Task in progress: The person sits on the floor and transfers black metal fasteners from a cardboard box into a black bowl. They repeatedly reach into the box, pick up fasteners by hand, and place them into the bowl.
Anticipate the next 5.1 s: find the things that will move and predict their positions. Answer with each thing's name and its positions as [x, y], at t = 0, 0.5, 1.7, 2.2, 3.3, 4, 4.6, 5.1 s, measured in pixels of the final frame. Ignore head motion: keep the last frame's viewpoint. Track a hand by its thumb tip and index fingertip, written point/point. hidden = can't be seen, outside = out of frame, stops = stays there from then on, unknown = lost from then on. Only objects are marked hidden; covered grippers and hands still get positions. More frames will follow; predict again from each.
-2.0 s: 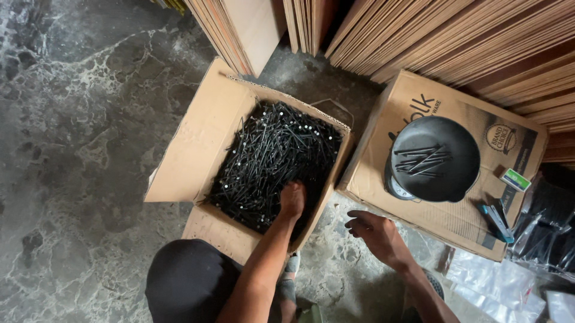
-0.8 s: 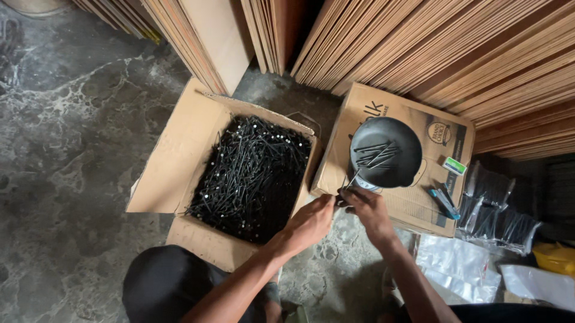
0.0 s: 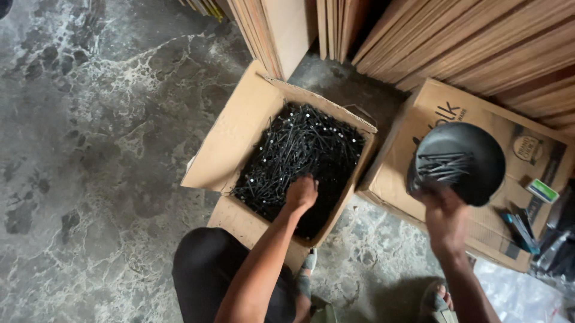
small bunch of black nails: hidden hidden [402, 198] [455, 189] hidden hidden hidden hidden
left hand: [316, 183]/[311, 184] [312, 141]/[298, 135] [383, 217]/[388, 209] [379, 210]/[387, 202] [308, 149]/[310, 146] [313, 148]/[313, 151] [310, 148]/[310, 149] [322, 146]/[314, 145]
right hand: [419, 194]/[419, 182] [353, 218]/[349, 205] [390, 195]/[372, 201] [436, 190]/[431, 187] [364, 214]/[358, 205] [369, 210]/[363, 203] [373, 214]/[367, 204] [369, 216]/[362, 208]

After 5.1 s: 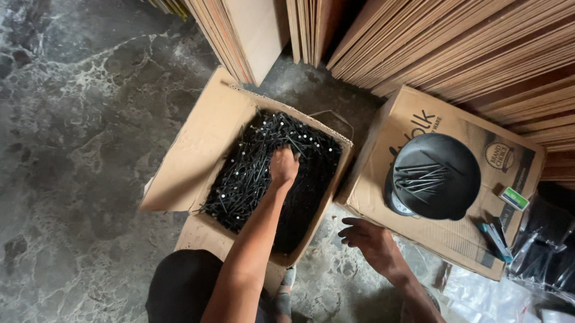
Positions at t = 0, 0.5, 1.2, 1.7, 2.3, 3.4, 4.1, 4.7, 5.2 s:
small bunch of black nails: hidden [285, 142] [304, 168] [372, 218] [441, 194] hidden hidden hidden hidden
small bunch of black nails: hidden hidden hidden hidden hidden [257, 185] [373, 204] [435, 184] [433, 180]
left hand: [298, 154]/[290, 153] [291, 148]/[292, 150] [302, 182]/[308, 178] [364, 256]/[372, 242] [300, 226]/[303, 221] [261, 196]/[257, 188] [367, 234]/[383, 230] [302, 230]/[304, 223] [270, 217]/[269, 206]
right hand: [348, 234]/[341, 224] [351, 233]/[344, 221] [344, 237]/[337, 225] [371, 229]/[364, 223] [427, 209]/[439, 192] [342, 233]/[337, 226] [380, 214]/[368, 210] [437, 206]/[448, 195] [363, 227]/[361, 218]

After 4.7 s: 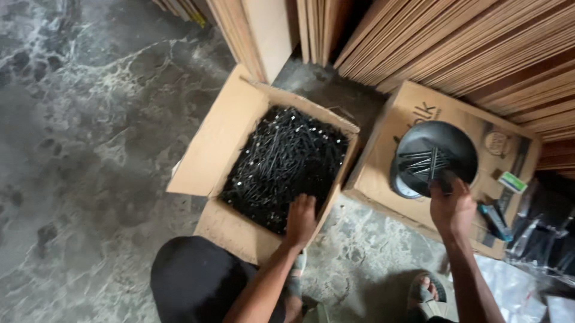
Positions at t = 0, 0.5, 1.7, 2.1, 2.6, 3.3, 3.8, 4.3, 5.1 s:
small bunch of black nails: hidden hidden hidden [299, 192] [307, 168] [399, 185] [453, 169] hidden hidden
left hand: [312, 211]/[313, 205] [281, 204]/[280, 193] [303, 197]/[302, 191] [307, 204]/[304, 201] [300, 182]/[301, 182] [393, 197]/[389, 193] [371, 195]/[362, 197] [283, 197]/[286, 198] [248, 186]/[251, 184]
right hand: [435, 184]/[445, 175] [367, 201]/[365, 194] [349, 214]/[343, 208] [353, 212]/[346, 206] [351, 211]/[347, 206] [391, 189]/[391, 193] [449, 183]/[444, 179] [357, 209]/[353, 195] [312, 233]/[310, 220]

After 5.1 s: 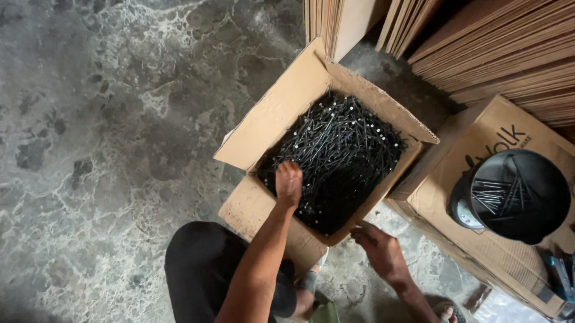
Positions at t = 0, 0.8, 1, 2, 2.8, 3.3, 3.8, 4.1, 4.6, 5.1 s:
small bunch of black nails: [287, 162] [299, 169] [342, 180] [543, 220] hidden hidden hidden hidden hidden hidden
small bunch of black nails: hidden hidden hidden hidden hidden [323, 197] [352, 175] [423, 198] [509, 215] hidden
left hand: [290, 170]/[292, 169] [294, 178]/[299, 184] [335, 197]/[335, 196] [405, 253]/[409, 255] [316, 200]/[323, 201] [318, 211]/[322, 208] [350, 187]/[353, 183] [416, 223]/[427, 221] [405, 233]/[423, 235] [331, 198]/[337, 193]
right hand: [356, 239]/[355, 224] [358, 242]/[357, 227] [364, 229]/[350, 231] [524, 231]/[519, 228] [384, 230]/[382, 219] [364, 242]/[357, 234] [375, 236]/[370, 227] [425, 218]/[406, 217] [490, 226]/[485, 220] [456, 225]/[462, 211]

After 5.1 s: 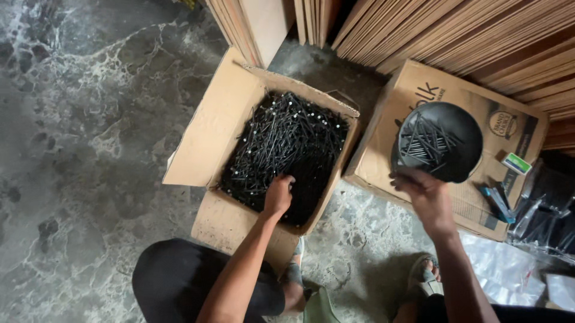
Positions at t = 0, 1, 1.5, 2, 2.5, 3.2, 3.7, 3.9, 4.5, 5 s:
small bunch of black nails: hidden hidden [286, 185] [364, 181] [438, 161] hidden hidden hidden hidden hidden
left hand: [291, 188]/[295, 181] [291, 210]/[292, 210] [290, 199]/[291, 197] [363, 192]/[363, 190] [363, 197]/[359, 189] [290, 183]/[286, 183] [280, 170]/[264, 163] [277, 163]/[270, 163] [266, 165]/[268, 161] [269, 170]/[272, 168]
right hand: [388, 181]/[390, 167] [344, 205]/[340, 196] [345, 205]/[341, 196] [373, 179]/[360, 180] [427, 171]/[426, 167] [349, 201]/[348, 179] [331, 208]/[329, 192] [331, 210]/[329, 195] [333, 212]/[328, 199] [336, 211]/[332, 198]

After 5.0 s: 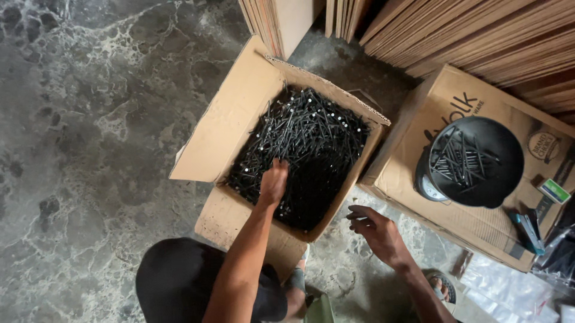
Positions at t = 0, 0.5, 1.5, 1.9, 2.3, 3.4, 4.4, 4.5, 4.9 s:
small bunch of black nails: [279, 160] [293, 141] [488, 192] [472, 156] stops
small bunch of black nails: hidden hidden hidden hidden hidden [269, 149] [416, 198] [427, 204] [426, 205]
left hand: [281, 171]/[285, 168] [300, 154]/[301, 145] [395, 210]/[413, 203] [299, 185]/[305, 180] [273, 174]/[277, 166] [273, 156]/[273, 154] [402, 209]/[398, 212] [411, 212]/[404, 215] [414, 226]/[418, 210]
right hand: [354, 226]/[350, 211] [362, 224]/[358, 209] [463, 201]/[462, 189] [447, 198]/[448, 185] [350, 226]/[344, 210] [348, 231]/[339, 223] [411, 205]/[404, 197] [421, 210]/[410, 210] [425, 212]/[414, 217]

